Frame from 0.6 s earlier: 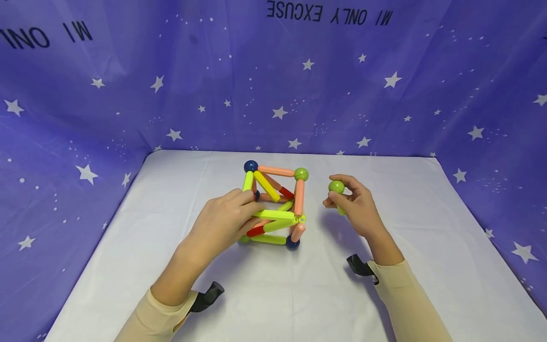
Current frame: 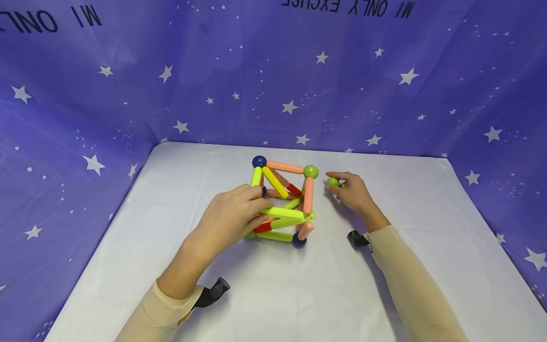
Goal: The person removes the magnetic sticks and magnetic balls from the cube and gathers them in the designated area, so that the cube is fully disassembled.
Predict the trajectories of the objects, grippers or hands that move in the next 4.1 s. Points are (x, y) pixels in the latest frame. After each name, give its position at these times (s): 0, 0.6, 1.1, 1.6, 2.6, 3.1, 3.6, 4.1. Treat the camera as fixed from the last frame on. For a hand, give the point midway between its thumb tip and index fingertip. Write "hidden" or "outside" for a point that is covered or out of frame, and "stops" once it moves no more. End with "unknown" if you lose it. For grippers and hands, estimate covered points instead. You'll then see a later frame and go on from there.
short lime magnetic stick: hidden hidden hidden (339, 195) hidden hidden hidden (328, 198)
long pink magnetic stick: (309, 196) (309, 196) (309, 196) (309, 196) (309, 196) (316, 186) (324, 191) (337, 209)
right hand: (327, 180) (328, 175) (340, 173) (335, 195) (322, 180) (313, 180) (321, 183) (332, 196)

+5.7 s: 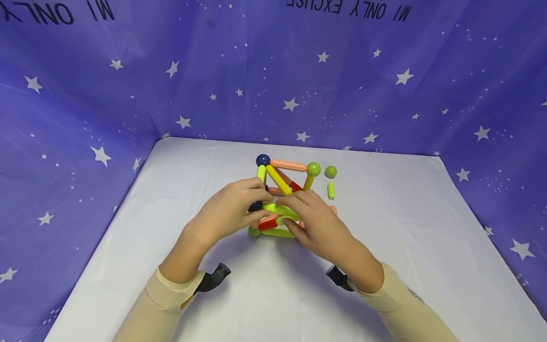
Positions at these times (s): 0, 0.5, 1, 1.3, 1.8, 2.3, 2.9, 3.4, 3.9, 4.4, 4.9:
long lime magnetic stick: (278, 209) (271, 232) (332, 201) (347, 217) (340, 217) (332, 215) stops
long lime magnetic stick: (287, 219) (287, 219) (287, 219) (287, 219) (287, 219) (287, 219) (281, 222) (306, 196) (350, 210) (344, 218) (342, 217)
left hand: (270, 213) (259, 212) (260, 217) (262, 223) stops
right hand: (279, 215) (275, 236) (333, 207) (347, 215) (343, 218) (336, 205) (291, 224) (313, 199) (354, 211) (349, 214) (322, 198)

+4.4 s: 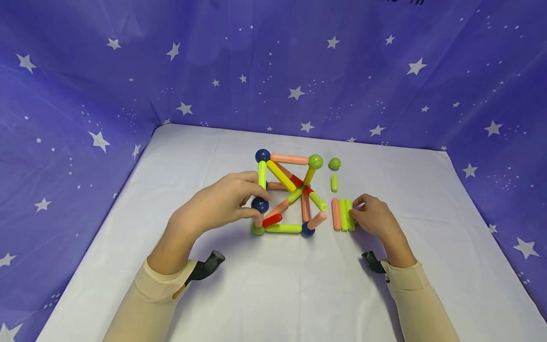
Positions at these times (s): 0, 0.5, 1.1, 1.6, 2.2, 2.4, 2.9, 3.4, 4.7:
long lime magnetic stick: (318, 200) (318, 200) (327, 194) (363, 212) (357, 214) (355, 210) stops
long pink magnetic stick: (317, 220) (317, 220) (317, 220) (317, 220) (317, 220) (317, 220) (317, 220) (324, 236) (363, 215)
right hand: (353, 209) (326, 192) (328, 189) (363, 205) (360, 206) (358, 200) (313, 220) (319, 238) (358, 204)

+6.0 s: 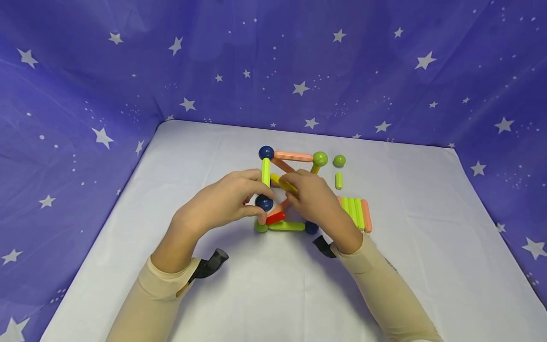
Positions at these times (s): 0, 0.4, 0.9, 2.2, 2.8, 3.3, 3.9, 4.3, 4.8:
long yellow magnetic stick: (285, 184) (321, 196) (374, 205) (367, 212) stops
short red magnetic stick: (314, 189) (314, 189) (314, 189) (310, 188) (316, 192) (351, 173) (347, 181) stops
right hand: (281, 186) (320, 197) (377, 209) (307, 188) (316, 192) (355, 174) (350, 182) (347, 181) (339, 177)

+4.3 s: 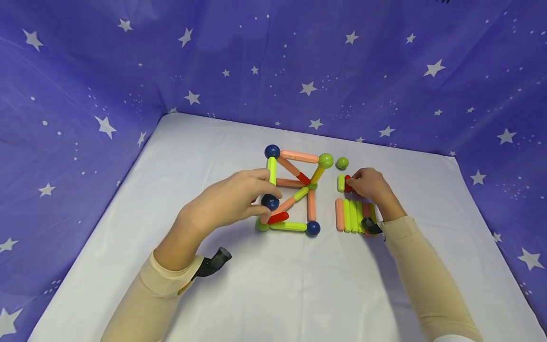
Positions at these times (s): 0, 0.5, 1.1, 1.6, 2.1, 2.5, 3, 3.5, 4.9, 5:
short red magnetic stick: (279, 218) (279, 218) (277, 229) (298, 249) (361, 183) (356, 184) stops
right hand: (350, 184) (343, 180) (273, 234) (300, 251) (363, 187) (359, 185) (357, 184) (363, 180) (318, 158) (317, 158)

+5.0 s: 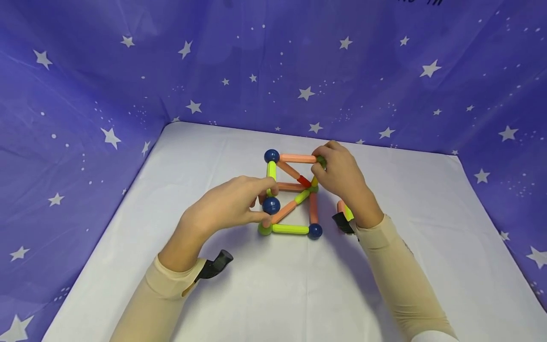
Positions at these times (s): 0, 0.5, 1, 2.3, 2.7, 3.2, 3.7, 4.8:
green magnetic ball: (322, 161) (323, 161) (333, 158) (358, 167) stops
long pink magnetic stick: (298, 159) (298, 159) (298, 159) (298, 159) (298, 159) (298, 159) (298, 158) (358, 190)
right hand: (315, 161) (316, 161) (320, 157) (358, 164) (355, 164) (358, 161) (299, 157) (357, 190)

